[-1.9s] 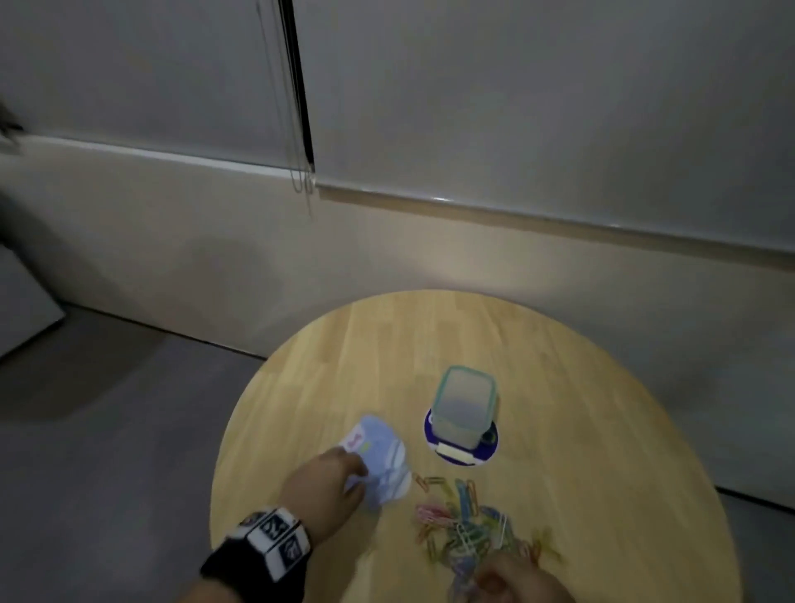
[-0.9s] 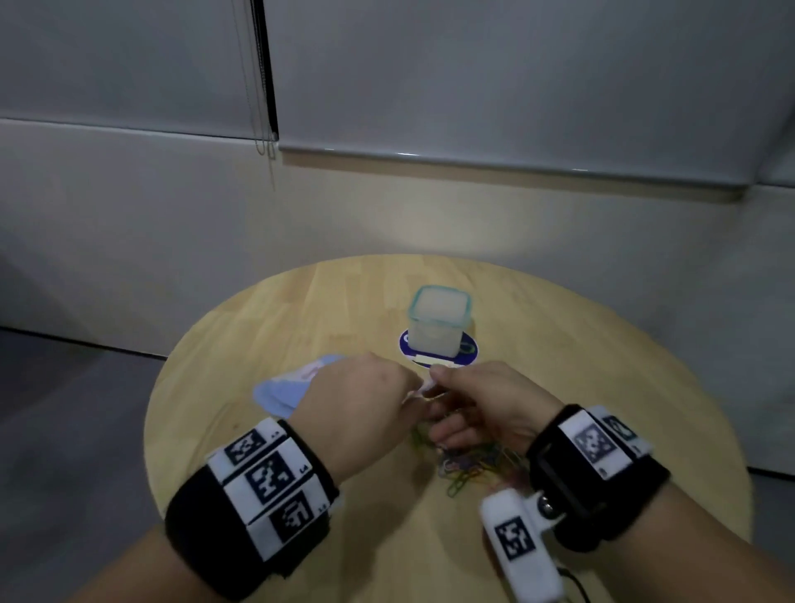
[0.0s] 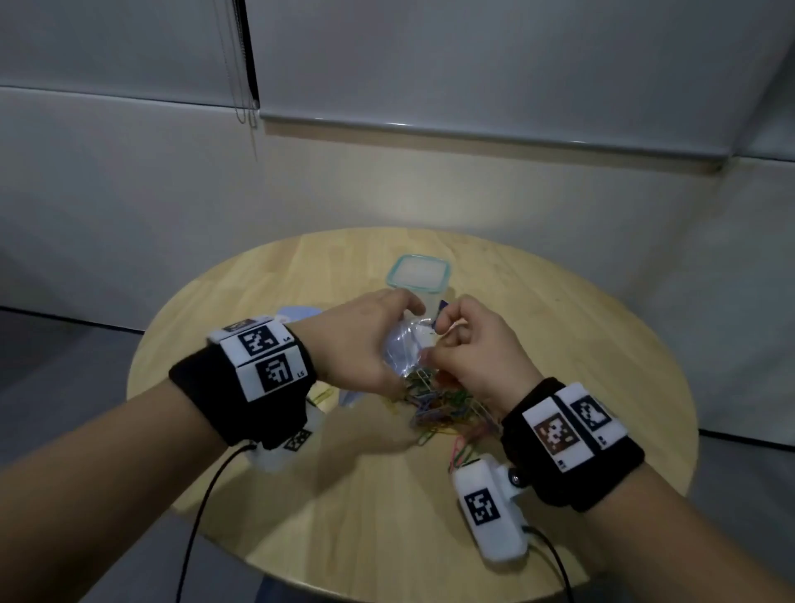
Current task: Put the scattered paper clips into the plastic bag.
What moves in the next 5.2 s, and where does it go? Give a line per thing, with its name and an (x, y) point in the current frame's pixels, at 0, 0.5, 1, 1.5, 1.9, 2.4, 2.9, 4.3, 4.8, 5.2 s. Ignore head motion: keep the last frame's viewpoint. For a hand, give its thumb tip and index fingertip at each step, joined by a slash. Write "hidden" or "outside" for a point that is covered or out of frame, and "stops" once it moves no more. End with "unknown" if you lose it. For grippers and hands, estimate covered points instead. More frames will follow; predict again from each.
small clear plastic zip bag: (404, 351) (395, 364) (386, 356) (395, 368) (401, 370) (397, 363) (394, 366) (385, 371) (402, 370) (400, 356)
few pink and white paper clips: hidden hidden hidden (473, 346) (421, 337) hidden hidden hidden hidden hidden
bunch of green, white and blue paper clips: hidden hidden hidden hidden hidden hidden hidden (436, 369) (440, 287) (432, 296)
left hand: (404, 384)/(419, 311) (416, 388)/(408, 331) (397, 384)/(387, 339) (414, 422)/(402, 329) (432, 408)/(412, 347) (424, 405)/(404, 334) (421, 414)/(400, 343) (404, 418)/(387, 346) (423, 419)/(409, 329) (428, 403)/(402, 320)
right hand: (422, 356)/(436, 336) (430, 363)/(407, 331) (471, 410)/(469, 380) (462, 343)/(461, 334) (420, 351)/(423, 317) (484, 409)/(502, 373) (485, 398)/(479, 393) (450, 374)/(440, 360) (454, 284)/(462, 267) (447, 286)/(455, 269)

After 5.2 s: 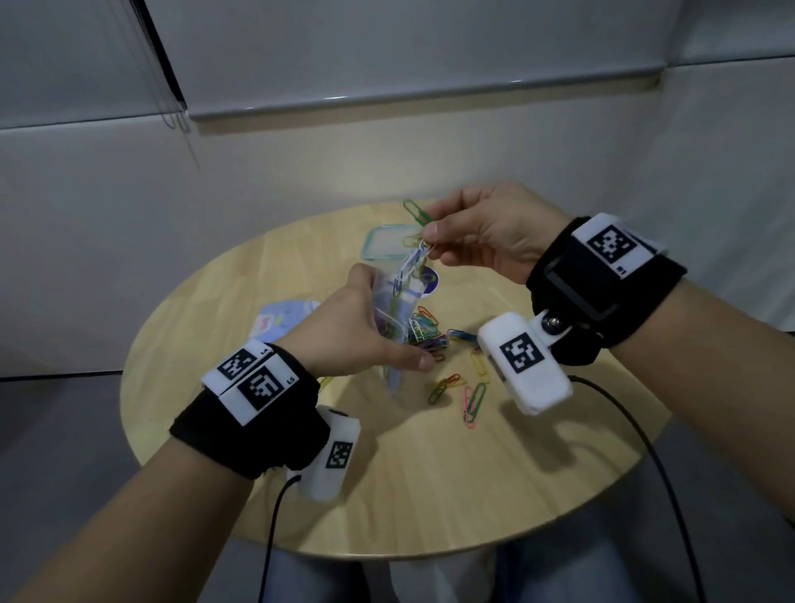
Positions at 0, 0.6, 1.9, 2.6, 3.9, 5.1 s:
small clear plastic zip bag: (394, 321) (393, 325) (383, 323) (387, 309) (388, 307) (399, 293)
bunch of green, white and blue paper clips: (412, 252) (396, 308) hidden hidden hidden hidden
bunch of green, blue and dark paper clips: hidden (425, 333) (431, 277) (380, 277) (387, 300) (393, 297)
left hand: (431, 358)/(387, 285) (427, 355)/(390, 289) (421, 353)/(370, 288) (433, 350)/(376, 281) (444, 329)/(376, 281) (439, 336)/(388, 236)
right hand: (425, 239)/(429, 220) (407, 273)/(403, 282) (429, 275)/(411, 256) (385, 259)/(380, 265) (394, 275)/(390, 296) (404, 300)/(419, 291)

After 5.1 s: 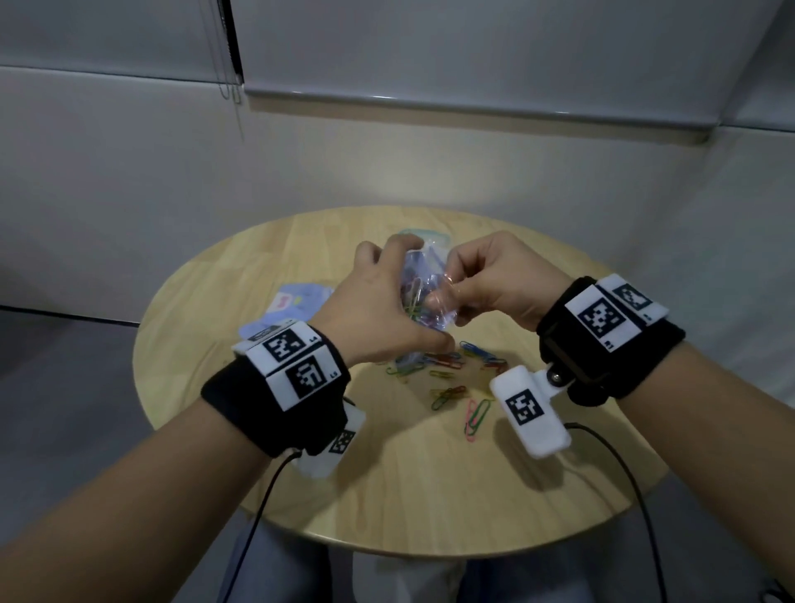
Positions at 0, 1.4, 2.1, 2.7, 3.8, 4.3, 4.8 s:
small clear plastic zip bag: (425, 296) (398, 305) (401, 318) (403, 320) (411, 312) (377, 307) (380, 314)
bunch of blue and red paper clips: (481, 356) (472, 359) (462, 369) (447, 374) (419, 273) (422, 351) (423, 316)
left hand: (457, 345)/(423, 239) (431, 338)/(391, 280) (431, 353)/(390, 288) (431, 358)/(394, 294) (444, 353)/(401, 279) (403, 349)/(367, 279) (405, 354)/(371, 285)
right hand: (428, 304)/(446, 298) (484, 395)/(472, 357) (462, 421)/(471, 367) (463, 396)/(455, 373) (419, 282)/(417, 268) (413, 285)/(422, 290) (418, 368)/(424, 353)

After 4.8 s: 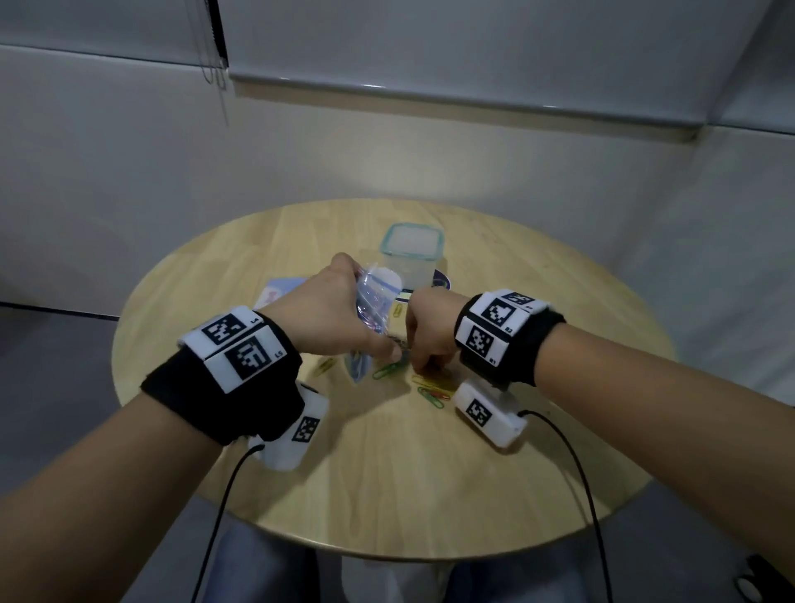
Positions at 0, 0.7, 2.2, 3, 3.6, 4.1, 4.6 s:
small clear plastic zip bag: (374, 311) (400, 312) (325, 303) (364, 313) (398, 301) (400, 308) (368, 295)
bunch of blue and red paper clips: (419, 314) (423, 253) hidden hidden hidden hidden hidden
bunch of pink, white and green paper clips: hidden hidden (387, 349) (419, 323) (411, 251) (405, 293) (371, 277)
left hand: (399, 353)/(364, 281) (427, 360)/(385, 279) (358, 343)/(326, 278) (390, 355)/(355, 286) (428, 349)/(377, 270) (441, 343)/(394, 287) (409, 324)/(363, 268)
right hand: (412, 366)/(417, 350) (426, 258)/(421, 244) (409, 335)/(385, 339) (416, 321)/(422, 320) (401, 260)/(417, 262) (442, 266)/(437, 256) (426, 361)/(420, 340)

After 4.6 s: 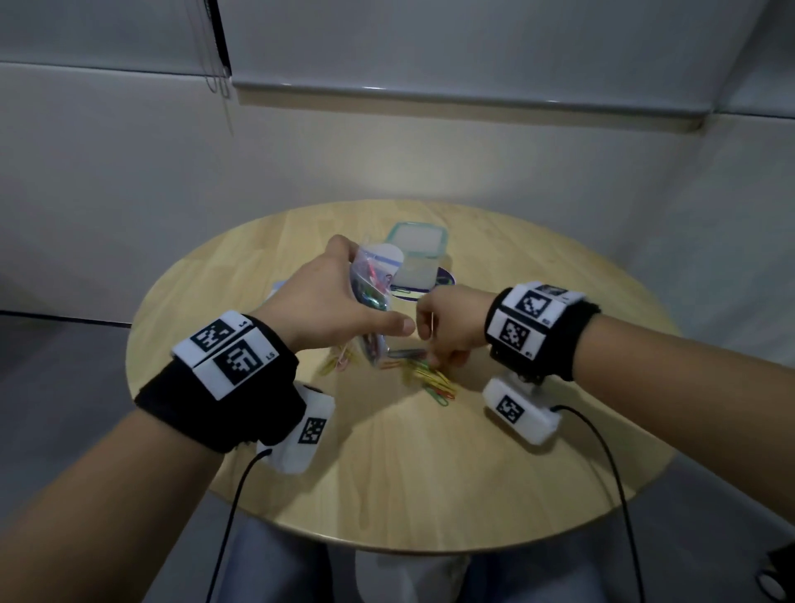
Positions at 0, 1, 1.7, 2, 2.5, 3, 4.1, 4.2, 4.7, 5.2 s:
small clear plastic zip bag: (371, 293) (378, 310) (397, 308) (408, 313) (388, 312) (392, 320) (339, 285) (327, 286) (289, 292) (293, 295)
bunch of pink, white and green paper clips: (374, 276) (377, 295) hidden hidden hidden hidden hidden hidden hidden hidden
bunch of mostly yellow paper clips: (435, 379) (428, 352) (402, 274) (408, 306) hidden hidden (335, 282) (323, 284) (285, 289) (289, 291)
bunch of mixed-color paper clips: hidden hidden hidden hidden hidden hidden (373, 352) (373, 352) (373, 352) (352, 354)
left hand: (413, 321)/(366, 267) (414, 351)/(367, 289) (431, 349)/(377, 274) (444, 350)/(392, 278) (423, 335)/(382, 276) (448, 330)/(385, 275) (376, 307)/(336, 263) (360, 311)/(330, 268) (318, 310)/(296, 263) (319, 312)/(292, 271)
right hand: (432, 358)/(426, 337) (448, 358)/(450, 360) (399, 287)/(409, 274) (399, 278)/(404, 288) (373, 299)/(409, 347) (382, 295)/(392, 314) (405, 251)/(395, 248) (408, 281)/(390, 283) (404, 300)/(415, 301) (325, 348)/(341, 330)

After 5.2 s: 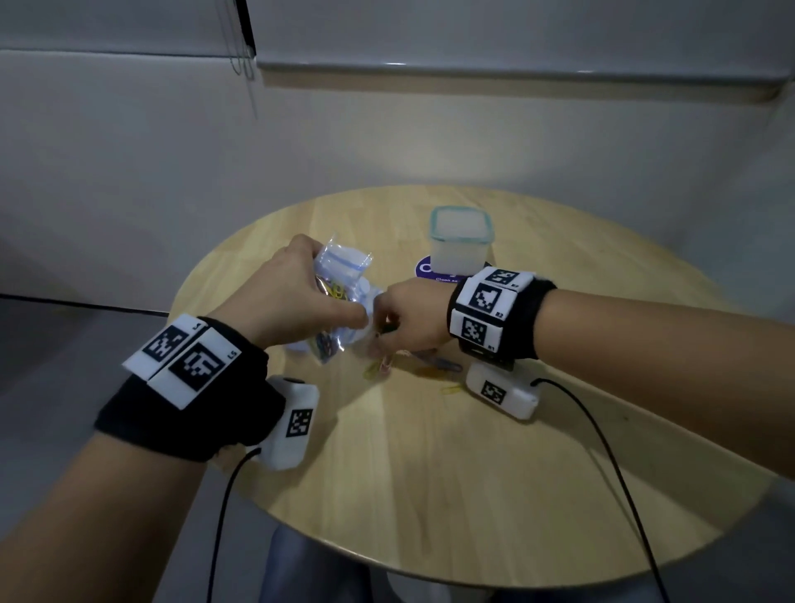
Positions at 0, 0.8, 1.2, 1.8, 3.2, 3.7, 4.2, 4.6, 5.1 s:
small clear plastic zip bag: (337, 293) (405, 319) (408, 319) (400, 323) (450, 316) (446, 311) (448, 306) (454, 305) (435, 304)
bunch of mostly yellow paper clips: (333, 290) (403, 313) (407, 315) (397, 318) (450, 314) (445, 308) (444, 301) (450, 302) (431, 302)
bunch of mixed-color paper clips: (395, 354) (465, 376) (458, 371) (449, 375) (448, 277) (440, 269) (435, 261) (438, 261) (426, 266)
left hand: (365, 312)/(334, 267) (438, 347)/(406, 285) (442, 347)/(411, 289) (432, 355)/(398, 288) (498, 352)/(428, 275) (496, 346)/(432, 270) (494, 332)/(428, 261) (498, 332)/(438, 263) (472, 326)/(416, 268)
right hand: (367, 349)/(382, 328) (529, 399)/(501, 352) (480, 359)/(465, 338) (468, 378)/(442, 337) (455, 265)/(457, 265) (465, 241)/(448, 231) (461, 251)/(446, 264) (467, 261)/(441, 280) (444, 264)/(420, 298)

